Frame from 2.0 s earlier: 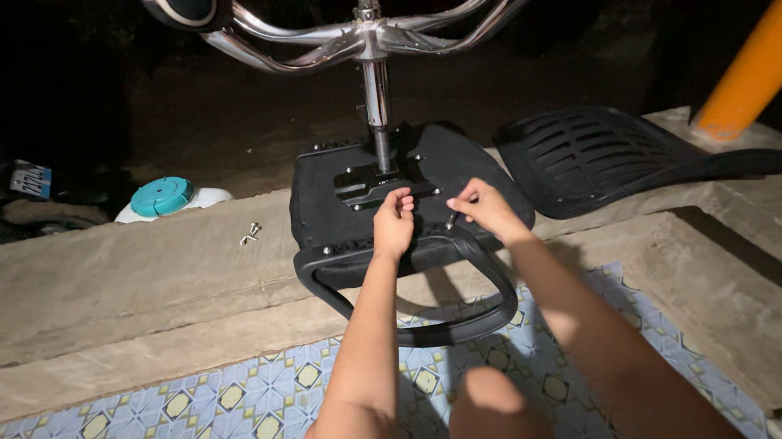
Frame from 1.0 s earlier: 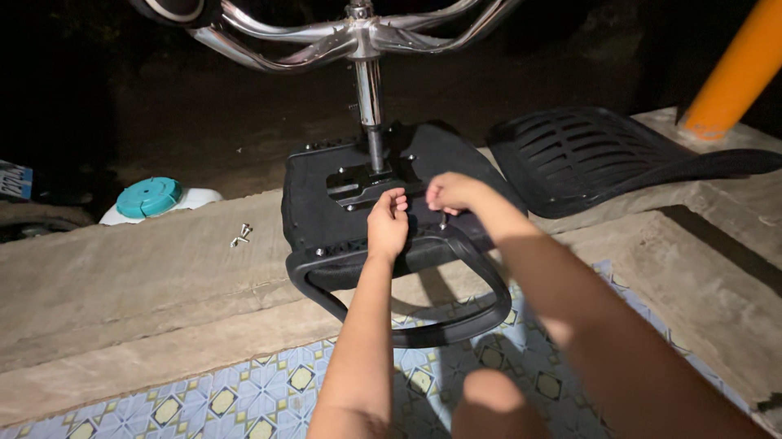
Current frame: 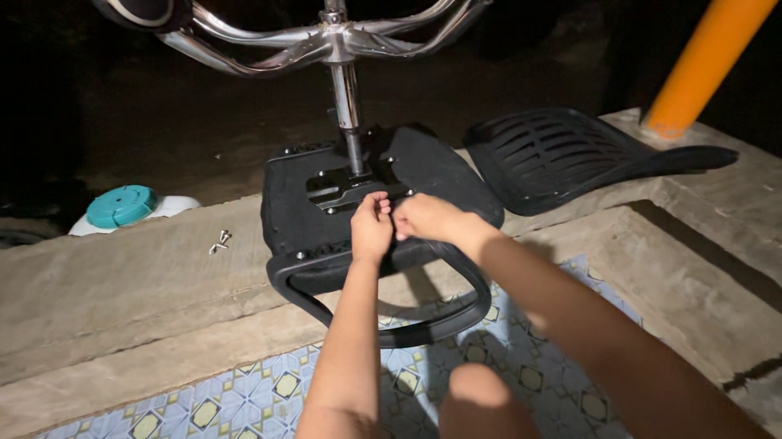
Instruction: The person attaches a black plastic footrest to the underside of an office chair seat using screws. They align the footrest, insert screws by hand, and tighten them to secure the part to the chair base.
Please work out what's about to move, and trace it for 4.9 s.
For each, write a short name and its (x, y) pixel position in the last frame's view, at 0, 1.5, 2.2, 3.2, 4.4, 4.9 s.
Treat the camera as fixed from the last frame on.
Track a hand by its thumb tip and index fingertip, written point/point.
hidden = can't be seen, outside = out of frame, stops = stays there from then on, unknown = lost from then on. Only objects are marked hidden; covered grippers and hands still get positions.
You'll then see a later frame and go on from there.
right hand: (402, 229)/(405, 231) (394, 211)/(397, 211) (426, 248)/(430, 243) (416, 207)/(420, 205) (412, 206)/(415, 206) (437, 227)/(447, 230)

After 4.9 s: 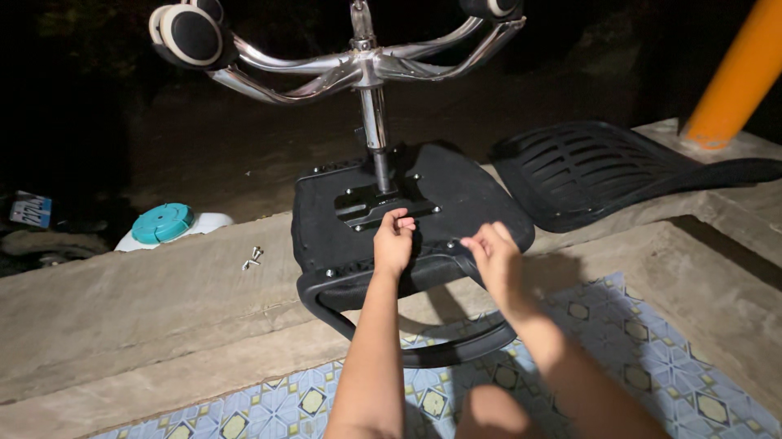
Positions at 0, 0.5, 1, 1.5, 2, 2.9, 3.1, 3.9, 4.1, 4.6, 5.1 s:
right hand: (465, 243)/(475, 245) (442, 263)/(441, 258) (437, 221)/(443, 221) (454, 246)/(471, 248) (440, 266)/(452, 247) (465, 227)/(468, 222) (466, 240)/(475, 235) (460, 260)/(445, 242) (436, 259)/(444, 241) (447, 221)/(455, 214) (457, 239)/(450, 227)

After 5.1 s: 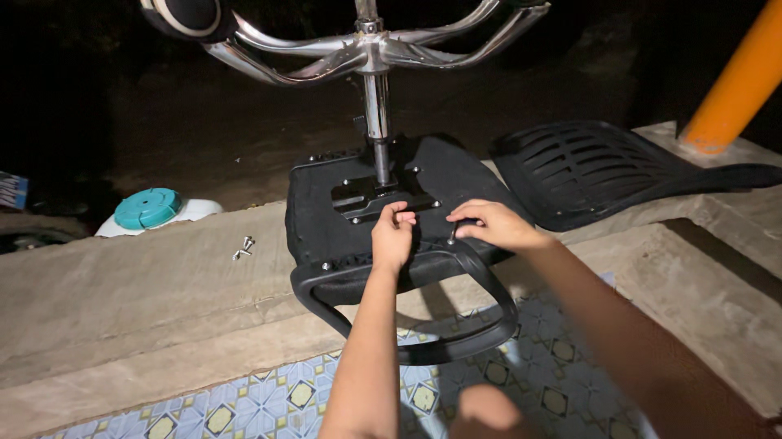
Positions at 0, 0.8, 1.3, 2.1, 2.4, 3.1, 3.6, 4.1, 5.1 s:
black office chair with chrome wheeled base: (385, 193) (385, 193) (385, 193) (385, 193) (385, 193) (385, 193) (385, 193) (388, 195) (386, 144)
left hand: (404, 222)/(405, 205) (406, 220)/(407, 204) (406, 220)/(408, 205) (404, 221)/(407, 205) (405, 220)/(407, 205) (408, 219)/(410, 205) (407, 219)/(410, 205) (340, 284)/(306, 260) (318, 176)/(294, 180)
right hand: (458, 234)/(452, 221) (453, 238)/(471, 230) (451, 239)/(464, 233) (451, 235)/(460, 228) (449, 236)/(470, 238) (448, 236)/(468, 240) (460, 202)/(462, 217) (426, 207)/(440, 204) (395, 103)/(393, 102)

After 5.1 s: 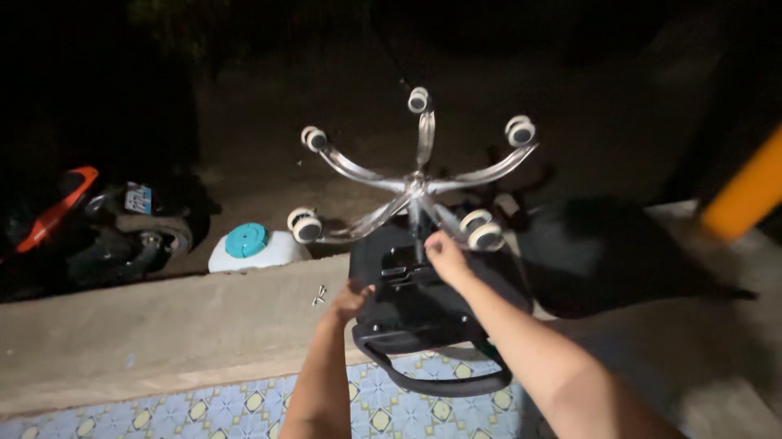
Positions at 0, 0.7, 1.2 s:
left hand: (377, 284)/(359, 278) (355, 274)/(347, 271) (362, 324)/(366, 309)
right hand: (429, 247)/(427, 244) (495, 234)/(492, 236) (385, 236)/(382, 209)

